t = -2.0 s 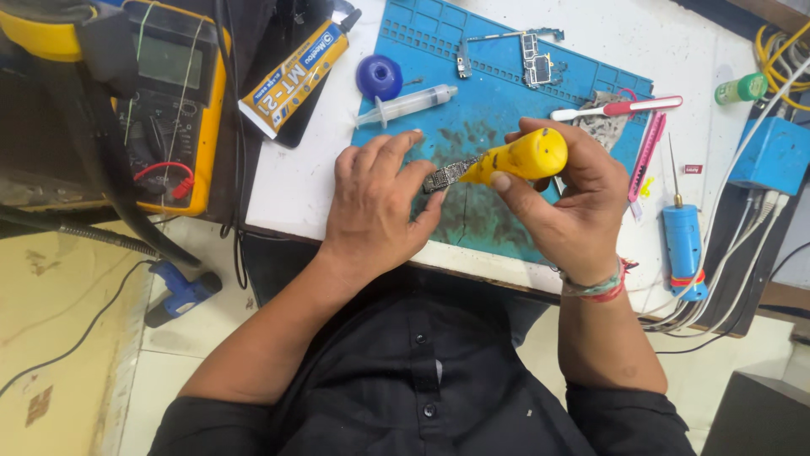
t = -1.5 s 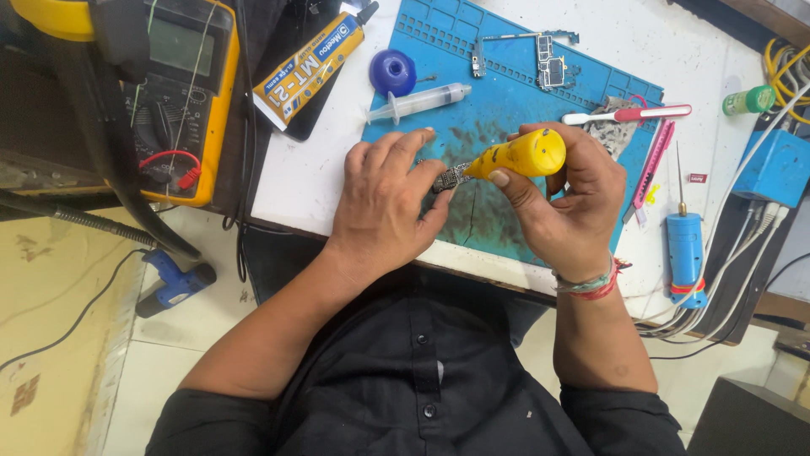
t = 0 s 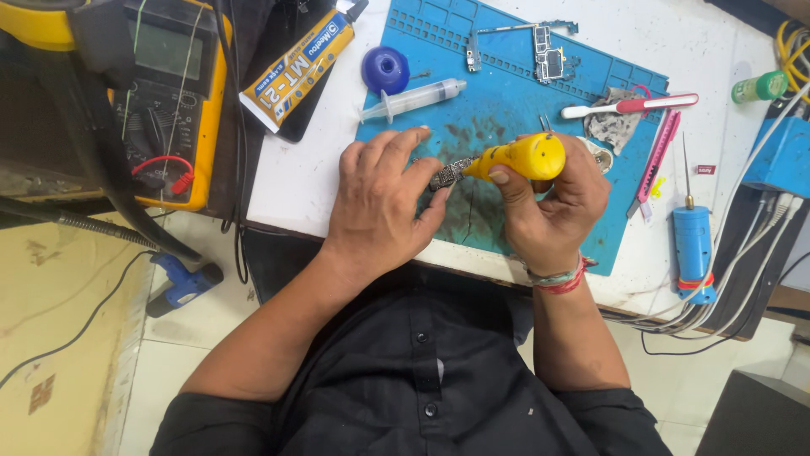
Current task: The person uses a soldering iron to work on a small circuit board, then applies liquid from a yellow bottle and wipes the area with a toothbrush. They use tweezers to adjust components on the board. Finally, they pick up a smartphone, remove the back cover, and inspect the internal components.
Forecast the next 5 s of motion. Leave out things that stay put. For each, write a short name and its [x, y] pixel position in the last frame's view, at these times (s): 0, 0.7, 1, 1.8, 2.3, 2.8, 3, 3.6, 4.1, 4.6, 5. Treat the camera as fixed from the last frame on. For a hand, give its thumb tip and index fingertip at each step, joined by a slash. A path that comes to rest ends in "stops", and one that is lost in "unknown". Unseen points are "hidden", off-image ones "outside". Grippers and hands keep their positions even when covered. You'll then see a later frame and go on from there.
yellow squeeze bottle: [521, 158] [542, 153] [547, 149] [548, 153] [548, 152] [604, 127] [728, 58] [674, 19] [674, 19] hidden hidden
small dark circuit board: [449, 174] [460, 168] [459, 169] [459, 169] [458, 169] [462, 168] [464, 172] [467, 174] [467, 173] [463, 165] [462, 168]
red and white toothbrush: [630, 105] [630, 105] [630, 105] [630, 105] [630, 105] [630, 105] [630, 105] [644, 111] [639, 155] [558, 195] [549, 197]
right hand: [493, 166]/[522, 146] [515, 158]/[546, 150] [521, 153]/[554, 134] [523, 153]/[550, 148] [521, 151]/[548, 147] [609, 138]/[633, 117] [741, 79]/[737, 62] [584, 119]/[590, 102] [583, 151]/[573, 127] [496, 177]/[498, 166] [488, 179]/[485, 167]

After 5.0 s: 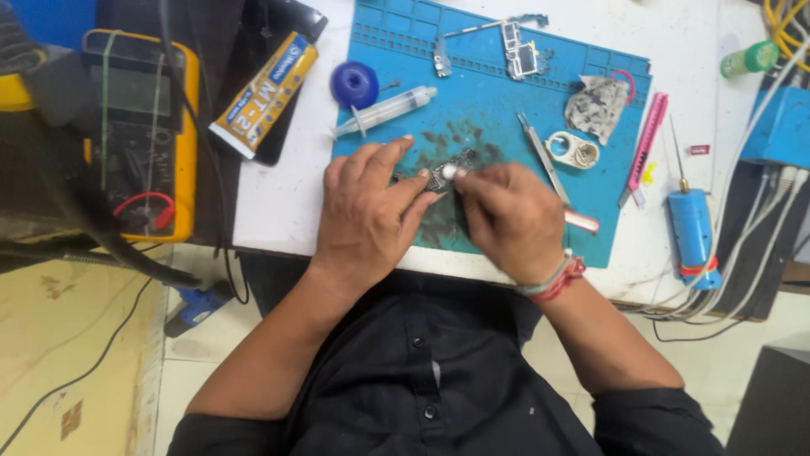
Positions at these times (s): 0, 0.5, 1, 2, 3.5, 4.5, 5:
small dark circuit board: [442, 174] [441, 177] [441, 175] [434, 183] [447, 189] [429, 188] [437, 188]
red and white toothbrush: [523, 199] [533, 193] [537, 198] [514, 203] [562, 218] [525, 183] [539, 191]
right hand: [470, 182]/[464, 170] [468, 181]/[465, 170] [471, 178]/[471, 167] [453, 190]/[446, 177] [508, 198]/[510, 187] [483, 200]/[458, 189] [486, 204]/[463, 193]

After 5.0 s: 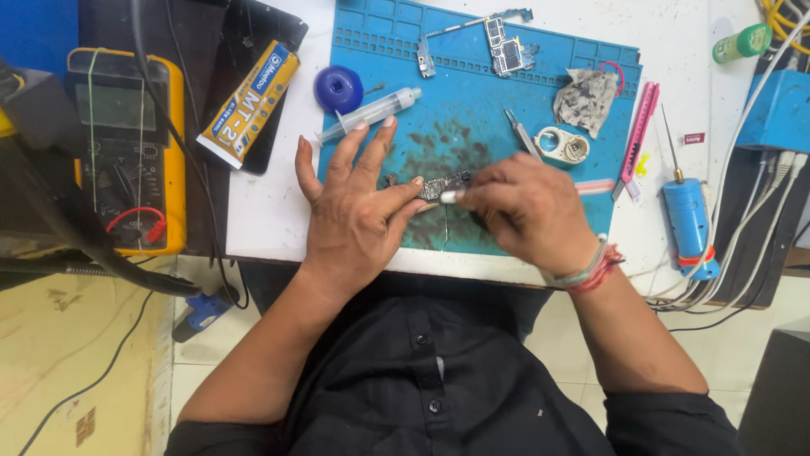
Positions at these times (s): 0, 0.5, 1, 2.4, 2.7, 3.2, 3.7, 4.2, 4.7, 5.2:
red and white toothbrush: [529, 191] [510, 197] [516, 209] [526, 208] [529, 209] [533, 206] [526, 203] [521, 206] [534, 200] [521, 202]
right hand: [483, 203]/[458, 193] [458, 192]/[449, 185] [458, 194]/[452, 187] [480, 199]/[472, 190] [479, 196]/[469, 190] [477, 196]/[466, 188] [475, 197]/[464, 186] stops

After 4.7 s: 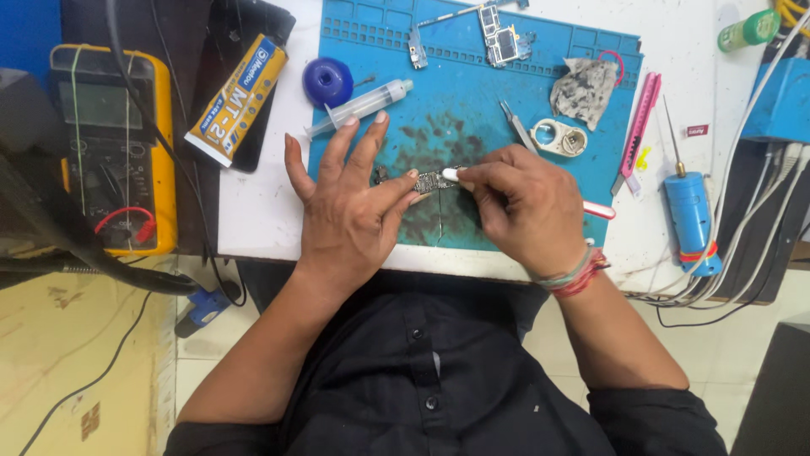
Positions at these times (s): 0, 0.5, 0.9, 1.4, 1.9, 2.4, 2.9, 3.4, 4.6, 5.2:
red and white toothbrush: [529, 194] [516, 195] [518, 197] [517, 194] [518, 200] [515, 185] [529, 179] [521, 180] [527, 163] [536, 163]

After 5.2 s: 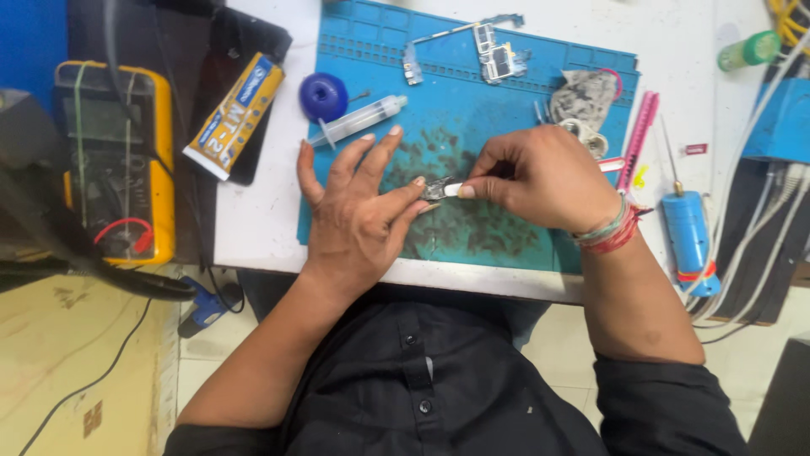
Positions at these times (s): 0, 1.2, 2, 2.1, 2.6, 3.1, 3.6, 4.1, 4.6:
red and white toothbrush: [535, 176] [513, 185] [511, 185] [516, 183] [506, 183] [516, 176] [522, 173] [522, 180] [542, 184]

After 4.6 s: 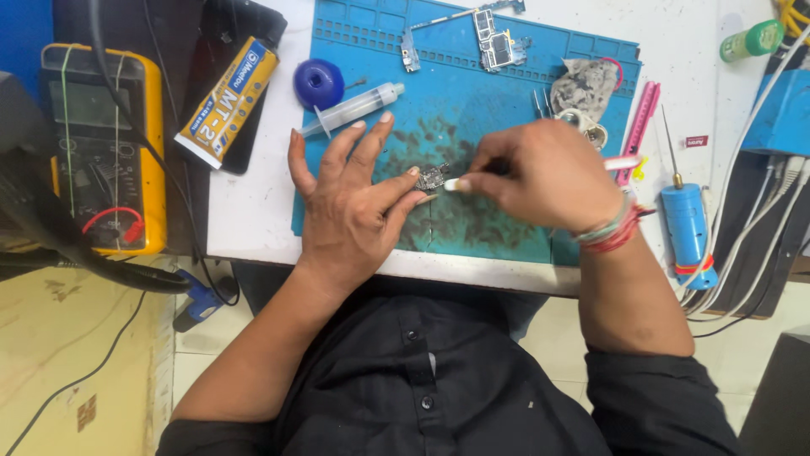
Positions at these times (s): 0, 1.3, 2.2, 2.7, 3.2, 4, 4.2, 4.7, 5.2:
small dark circuit board: [430, 179] [428, 181] [416, 179] [410, 180] [410, 187] [417, 171] stops
red and white toothbrush: [543, 172] [529, 171] [545, 100] stops
pink utility knife: [637, 137] [637, 137] [637, 137] [635, 140] [697, 92] [508, 178] [520, 151] [506, 164] [500, 168]
left hand: [425, 199]/[418, 176] [424, 199]/[417, 174] [427, 200]/[402, 169] [420, 193]/[389, 196] [432, 200]/[400, 184] [427, 206]/[420, 197] [430, 202]/[406, 203] [421, 194]/[411, 177] [423, 195]/[410, 178]
right hand: [464, 176]/[479, 169] [447, 184]/[469, 177] [630, 86]/[635, 86] [633, 112]/[665, 93] [706, 77]/[709, 69] [466, 190]/[464, 173] [480, 139]/[493, 126] [456, 156]/[451, 140] [442, 169]/[444, 157]

